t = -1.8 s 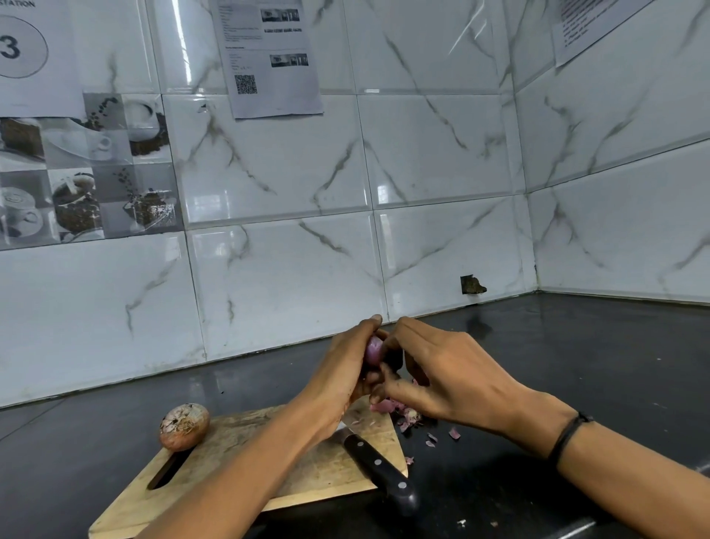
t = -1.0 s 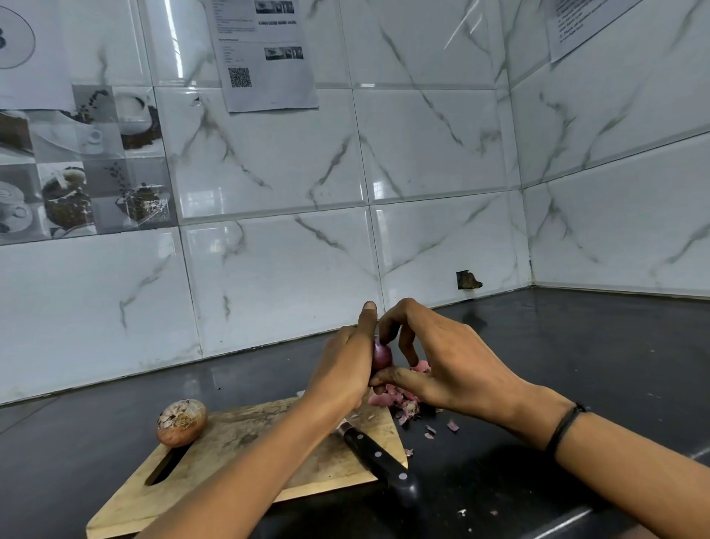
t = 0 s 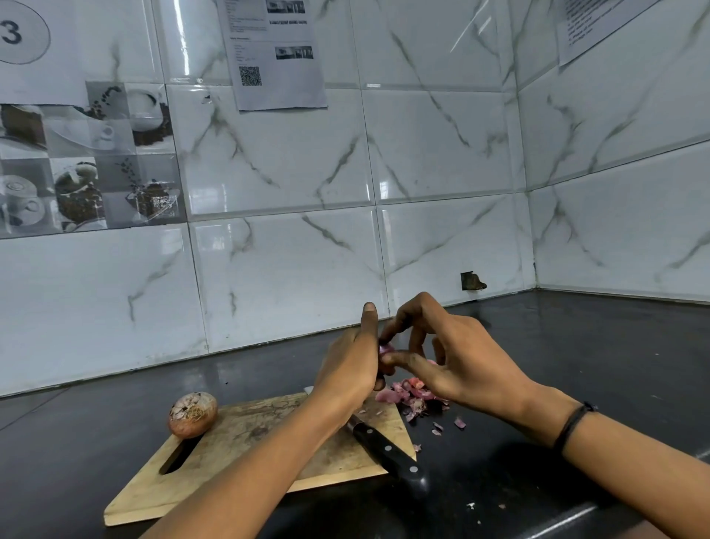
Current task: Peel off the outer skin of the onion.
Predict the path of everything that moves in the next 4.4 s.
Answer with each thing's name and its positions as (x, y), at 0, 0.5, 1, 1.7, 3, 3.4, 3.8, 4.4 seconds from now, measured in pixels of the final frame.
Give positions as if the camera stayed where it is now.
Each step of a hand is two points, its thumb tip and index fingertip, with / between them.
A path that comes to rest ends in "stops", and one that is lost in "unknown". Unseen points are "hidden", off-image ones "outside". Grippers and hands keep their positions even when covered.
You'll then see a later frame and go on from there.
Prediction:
small purple-red onion: (384, 357) (377, 342) (384, 354) (385, 354) (381, 348) (383, 337) (390, 344) (377, 333)
left hand: (372, 302)/(393, 357) (368, 313)/(389, 350) (383, 314)/(396, 361) (386, 312)/(391, 367) (379, 310)/(383, 357) (378, 294)/(379, 348) (389, 301)/(386, 345) (371, 297)/(398, 341)
right hand: (383, 360)/(394, 329) (400, 338)/(405, 324) (385, 377)/(389, 328) (384, 383)/(403, 322) (382, 373)/(408, 352) (393, 339)/(398, 342) (396, 356)/(408, 346) (407, 336)/(394, 337)

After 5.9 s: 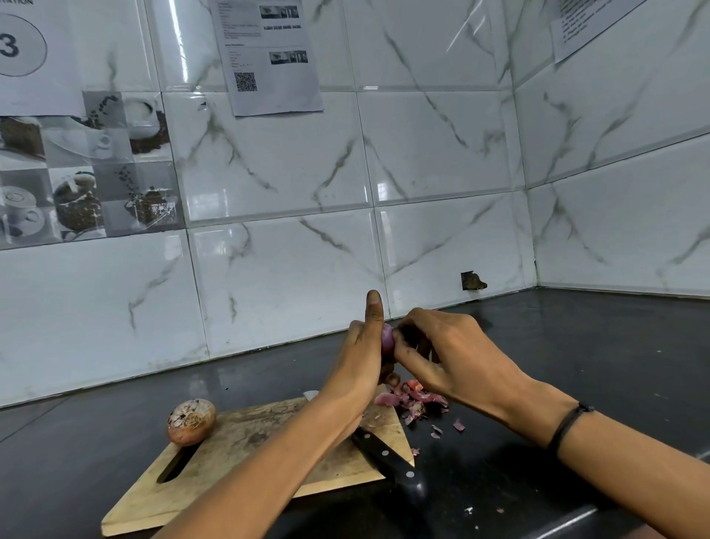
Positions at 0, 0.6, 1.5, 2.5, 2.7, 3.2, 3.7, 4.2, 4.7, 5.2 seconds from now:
left hand: (376, 290)/(388, 348) (369, 289)/(406, 347) (388, 296)/(406, 359) (389, 313)/(396, 358) (389, 307)/(383, 357) (385, 325)/(381, 357) (380, 291)/(398, 345) (378, 287)/(400, 339) (362, 287)/(399, 346) (386, 290)/(407, 325)
right hand: (389, 339)/(397, 342) (381, 361)/(388, 330) (381, 359)/(395, 326) (378, 361)/(396, 338) (379, 364)/(401, 325) (382, 361)/(391, 348) (383, 346)/(404, 340) (414, 335)/(432, 342) (403, 328)/(400, 328) (380, 363)/(399, 333)

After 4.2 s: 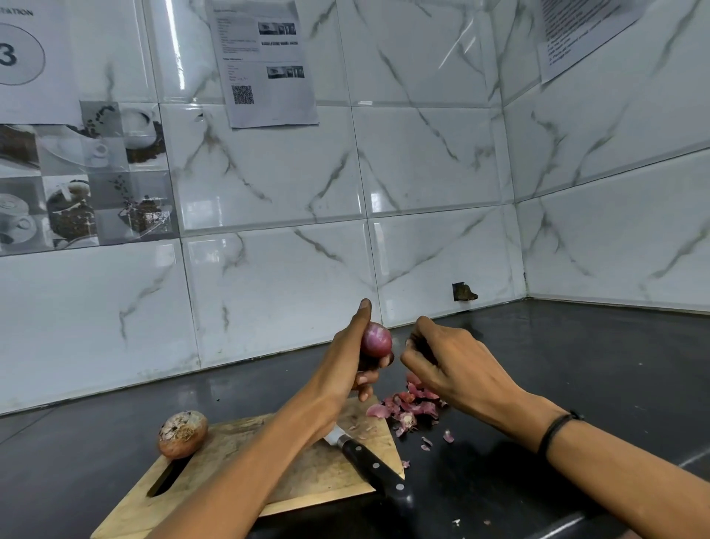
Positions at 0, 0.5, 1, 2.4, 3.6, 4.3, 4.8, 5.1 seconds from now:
left hand: (371, 300)/(391, 352) (355, 301)/(390, 359) (378, 303)/(398, 338) (374, 302)/(402, 338) (375, 301)/(384, 364) (372, 308)/(385, 368) (381, 316)/(388, 362) (378, 315)/(392, 365)
right hand: (405, 347)/(422, 354) (395, 341)/(392, 340) (371, 376)/(391, 346) (377, 363)/(390, 334) (375, 362)/(393, 340) (379, 372)/(386, 356) (372, 364)/(392, 333) (370, 372)/(374, 329)

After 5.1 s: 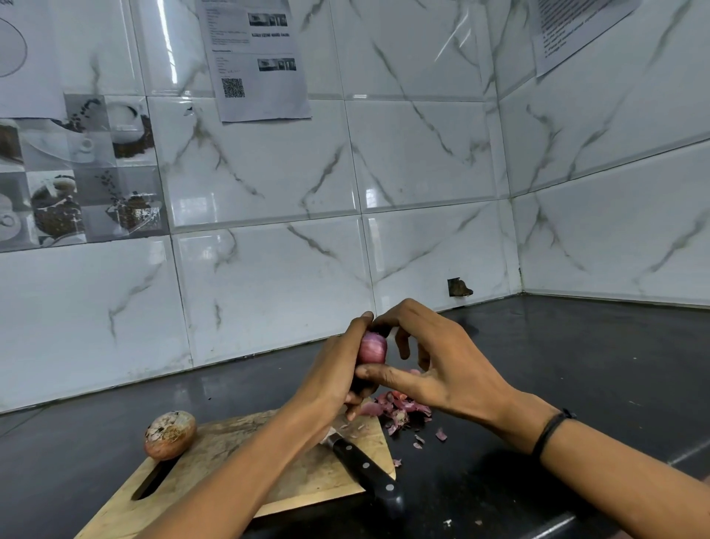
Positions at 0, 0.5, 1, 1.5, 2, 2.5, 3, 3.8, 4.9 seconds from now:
small purple-red onion: (372, 348) (399, 340) (393, 348) (390, 356) (387, 358) (395, 337) (397, 342) (396, 339) (400, 330)
left hand: (369, 312)/(384, 362) (389, 319)/(397, 344) (384, 351)/(391, 350) (395, 354)/(391, 358) (376, 349)/(382, 363) (377, 335)/(389, 319) (416, 349)/(393, 328) (407, 347)/(382, 331) (402, 335)/(395, 319)
right hand: (360, 370)/(366, 325) (383, 354)/(386, 335) (381, 366)/(381, 336) (377, 378)/(379, 344) (376, 378)/(378, 350) (379, 349)/(397, 316) (386, 356)/(399, 324) (387, 358)/(403, 322) (388, 352)/(409, 322)

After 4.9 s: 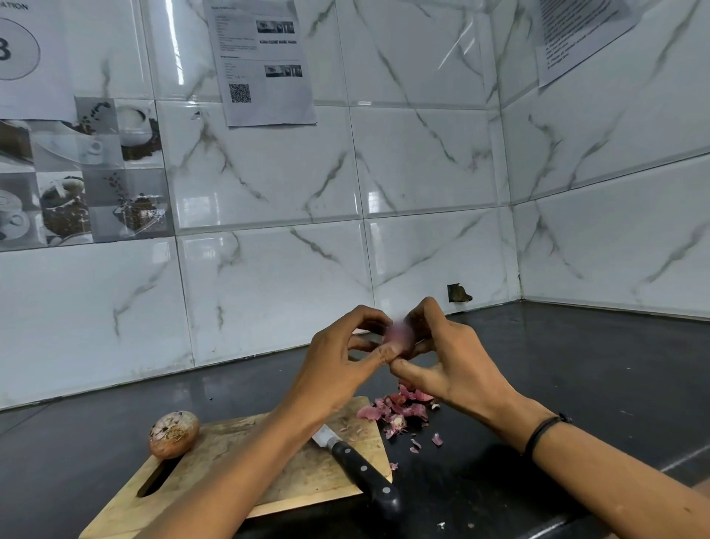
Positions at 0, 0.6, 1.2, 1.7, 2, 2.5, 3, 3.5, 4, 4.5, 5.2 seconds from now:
small purple-red onion: (399, 337) (394, 346) (394, 345) (399, 342) (393, 339) (400, 333) (400, 336) (398, 354) stops
left hand: (401, 341)/(394, 326) (402, 355)/(381, 347) (401, 350)/(384, 362) (396, 342)/(389, 333) (386, 333)/(383, 331) (394, 373)/(397, 361) (398, 335)/(392, 315) (401, 364)/(391, 350) (400, 363)/(392, 351) (395, 358)/(391, 339) (383, 355)/(393, 351)
right hand: (387, 358)/(408, 329) (386, 367)/(405, 335) (389, 362)/(407, 331) (384, 357)/(409, 331) (383, 352)/(391, 322) (396, 351)/(401, 317) (401, 353)/(394, 321) (399, 375)/(379, 345) (398, 378)/(378, 340) (399, 376)/(385, 339) (393, 380)/(382, 354)

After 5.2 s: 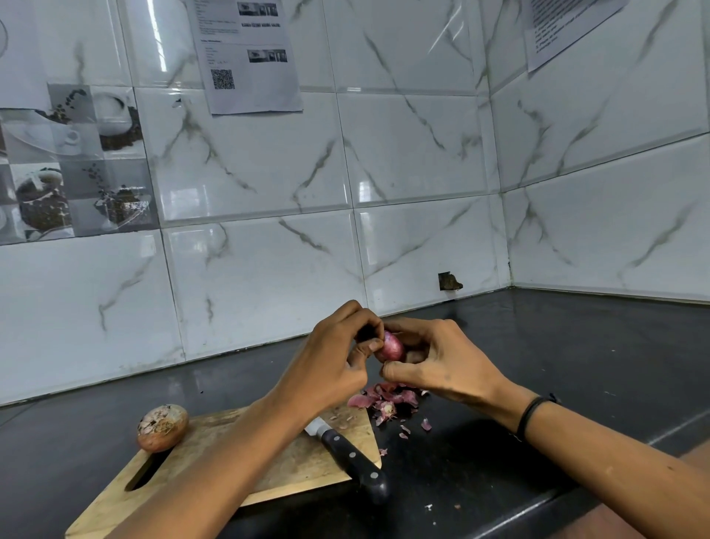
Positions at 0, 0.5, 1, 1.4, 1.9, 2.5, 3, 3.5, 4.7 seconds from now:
small purple-red onion: (388, 347) (389, 330) (393, 341) (387, 354) (384, 351) (386, 332) (395, 316) (364, 333) (361, 361)
left hand: (372, 343)/(382, 339) (375, 327)/(378, 327) (384, 343)/(385, 327) (388, 365)/(383, 344) (367, 356)/(377, 345) (382, 340)/(375, 335) (370, 348)/(376, 333) (346, 302)/(380, 340) (363, 314)/(384, 366)
right hand: (382, 368)/(371, 342) (382, 350)/(380, 317) (384, 366)/(379, 329) (376, 379)/(371, 337) (377, 375)/(367, 334) (379, 349)/(380, 323) (389, 330)/(394, 304) (365, 345)/(369, 313) (344, 390)/(373, 363)

